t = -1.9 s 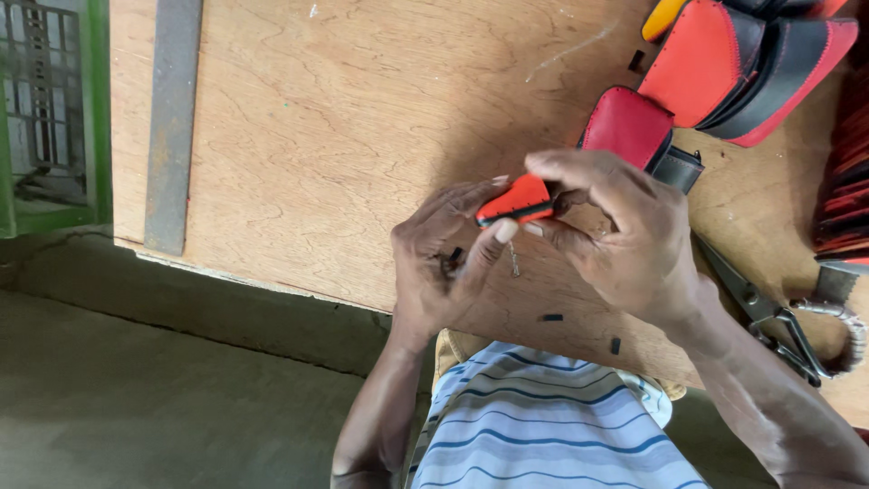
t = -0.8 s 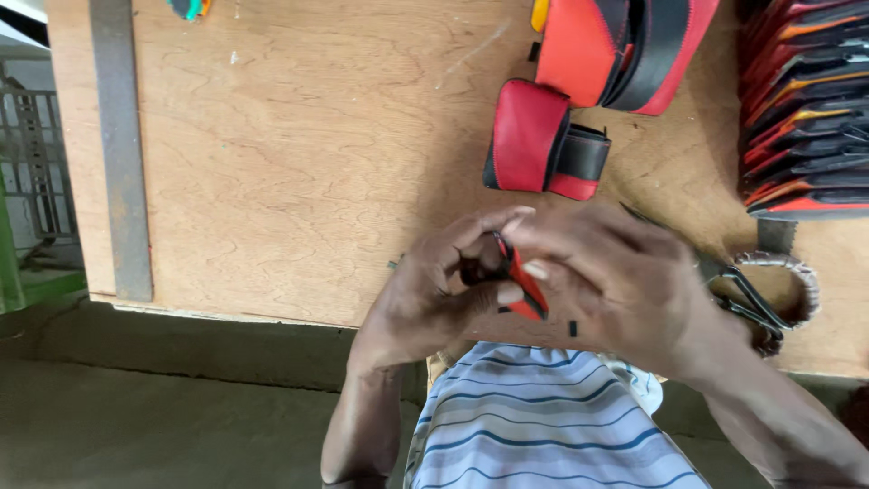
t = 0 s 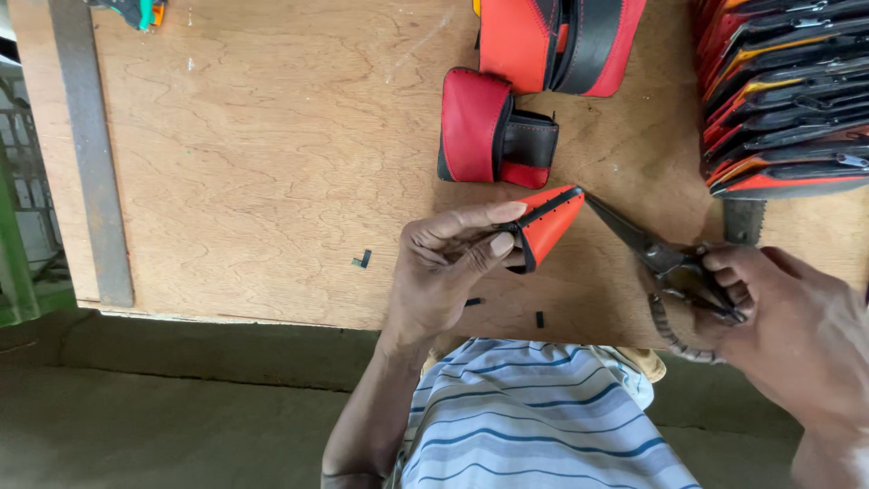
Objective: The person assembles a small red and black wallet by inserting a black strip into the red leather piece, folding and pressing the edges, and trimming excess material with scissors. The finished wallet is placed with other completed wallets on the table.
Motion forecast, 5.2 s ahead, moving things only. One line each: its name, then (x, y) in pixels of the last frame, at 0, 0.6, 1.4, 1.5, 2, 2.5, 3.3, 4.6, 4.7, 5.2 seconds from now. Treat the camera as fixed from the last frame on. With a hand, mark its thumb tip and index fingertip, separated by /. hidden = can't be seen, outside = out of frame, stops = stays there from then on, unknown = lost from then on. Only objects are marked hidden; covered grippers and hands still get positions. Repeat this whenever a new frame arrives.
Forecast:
orange-red and black leather wallet: (545, 225) (505, 234) (510, 184) (518, 179) (492, 190) (495, 193) (475, 190) (490, 179) (491, 182) (470, 176)
scissors with wrapped handles: (668, 262) (669, 256) (642, 297) (623, 281) (595, 264) (648, 251) (614, 290) (582, 291) (582, 293) (630, 271)
left hand: (503, 245)/(512, 210) (479, 258)/(461, 189) (459, 200)/(472, 171) (464, 222)/(471, 174) (496, 238)/(478, 189) (477, 231)/(468, 182) (453, 217)/(442, 174) (475, 215)/(464, 173) (467, 222)/(465, 178) (444, 219)/(444, 165)
right hand: (698, 315)/(714, 258) (675, 303)/(700, 271) (644, 336)/(665, 302) (614, 322)/(642, 288) (582, 305)/(621, 280) (604, 293)/(629, 278) (592, 339)/(623, 315) (573, 326)/(605, 305) (581, 323)/(609, 302) (636, 302)/(667, 264)

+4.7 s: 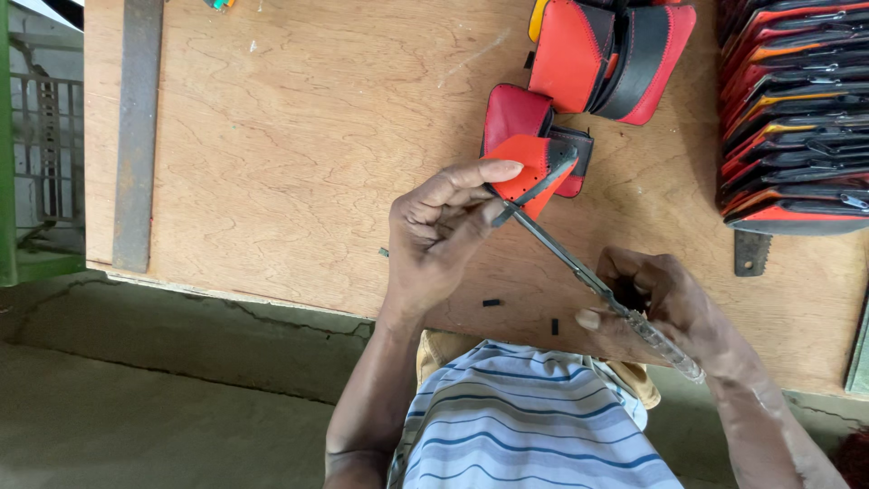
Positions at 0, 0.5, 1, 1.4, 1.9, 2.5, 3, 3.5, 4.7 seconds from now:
orange-red and black leather wallet: (531, 174) (511, 167) (556, 212) (602, 249) (604, 231) (631, 209) (642, 183) (637, 122) (637, 122)
scissors with wrapped handles: (602, 289) (642, 279) (667, 287) stops
crimson and black leather wallet: (527, 120) (527, 120) (527, 120) (527, 120) (527, 120) (571, 191) (576, 159) (552, 113) (552, 113)
left hand: (501, 212)/(506, 168) (482, 205)/(487, 155) (501, 229)/(497, 220) (536, 236)/(549, 220) (482, 168)/(437, 114) (549, 233)/(549, 124) (575, 203)/(541, 83) (600, 170)/(488, 70) (723, 133)/outside
right hand: (598, 318)/(622, 305) (645, 310)/(677, 277) (627, 322)/(633, 280) (596, 312)/(649, 193) (604, 284)/(612, 178) (620, 227)/(626, 228) (625, 196)/(642, 164) (649, 162)/(773, 41) (695, 195)/(757, 79)

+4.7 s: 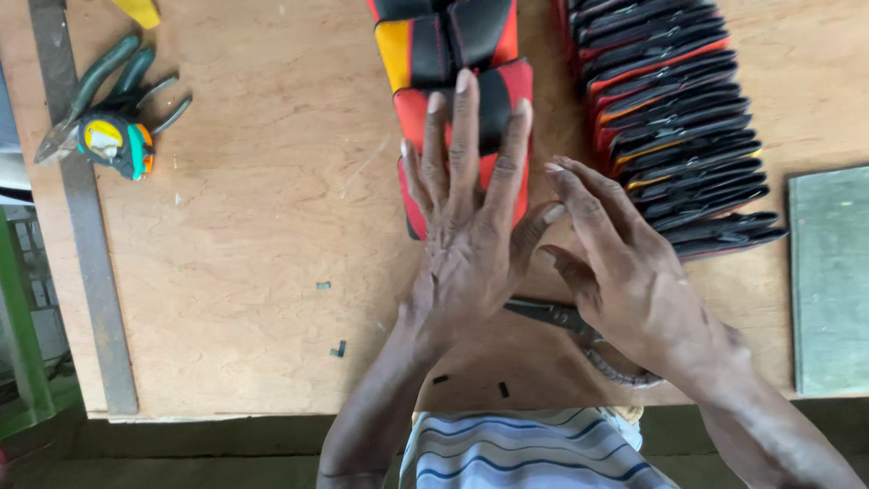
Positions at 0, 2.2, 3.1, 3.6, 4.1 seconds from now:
bright orange leather wallet with punched holes: hidden outside outside (401, 291) (407, 319)
left hand: (558, 203)/(522, 106) (671, 54)/outside (670, 146)/(625, 63) (385, 309)/(395, 285) (404, 337)/(403, 313)
right hand: (552, 260)/(553, 169) outside outside (501, 333)/(507, 310) (410, 379)/(394, 337)

